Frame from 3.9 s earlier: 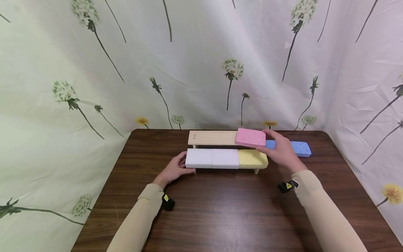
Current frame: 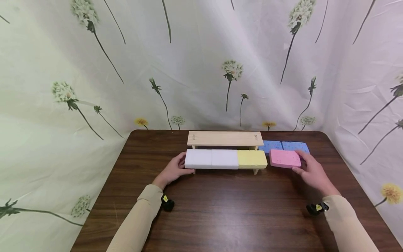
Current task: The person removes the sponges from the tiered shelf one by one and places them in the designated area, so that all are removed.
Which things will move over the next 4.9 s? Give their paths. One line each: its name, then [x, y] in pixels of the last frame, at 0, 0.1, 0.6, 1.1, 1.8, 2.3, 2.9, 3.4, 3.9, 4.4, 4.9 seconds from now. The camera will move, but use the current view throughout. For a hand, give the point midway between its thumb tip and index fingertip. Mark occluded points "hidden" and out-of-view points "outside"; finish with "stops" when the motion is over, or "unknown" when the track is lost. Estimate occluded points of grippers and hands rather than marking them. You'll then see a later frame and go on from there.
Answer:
pink sponge: [285, 158] [285, 159] [282, 165] [281, 168] [280, 169] [279, 169] [277, 166] [275, 164] stops
right hand: [286, 159] [286, 160] [282, 165] [281, 168] [279, 170] [278, 170] [275, 167] [273, 165] [274, 163] unknown

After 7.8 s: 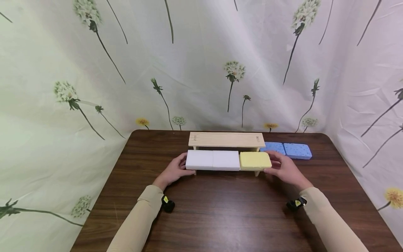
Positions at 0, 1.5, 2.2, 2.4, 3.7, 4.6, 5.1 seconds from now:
yellow sponge: [256, 160] [268, 162] [278, 161] [281, 161] [297, 162] [309, 164] [308, 166]
right hand: [255, 161] [268, 161] [279, 160] [282, 160] [299, 162] [311, 166] [309, 167]

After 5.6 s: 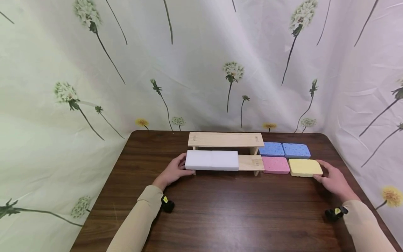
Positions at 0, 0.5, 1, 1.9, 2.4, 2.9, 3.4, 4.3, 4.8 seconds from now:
right hand: [307, 168] [306, 169] [305, 169] [303, 167] [303, 167] [304, 167] [304, 167] [293, 158] [276, 156]

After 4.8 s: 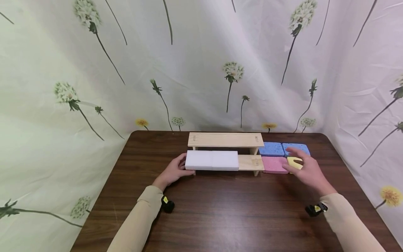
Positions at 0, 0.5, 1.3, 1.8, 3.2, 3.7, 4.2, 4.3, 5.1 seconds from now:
white sponge: [225, 160] [225, 160] [225, 160] [225, 160] [225, 160] [226, 160] [228, 161] [230, 162] [237, 165]
right hand: [276, 156] [260, 157] [241, 161] [231, 161] [227, 160] [227, 160] [230, 162] [231, 163] [238, 166]

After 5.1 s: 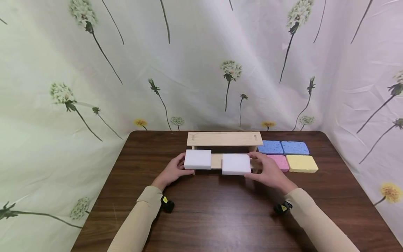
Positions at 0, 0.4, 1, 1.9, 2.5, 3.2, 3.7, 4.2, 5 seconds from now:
white sponge: [236, 164] [242, 166] [251, 171] [259, 176] [267, 180] [272, 182] [277, 182] stops
right hand: [237, 165] [244, 167] [251, 171] [261, 177] [268, 180] [272, 182] [277, 182] [279, 181] [280, 181]

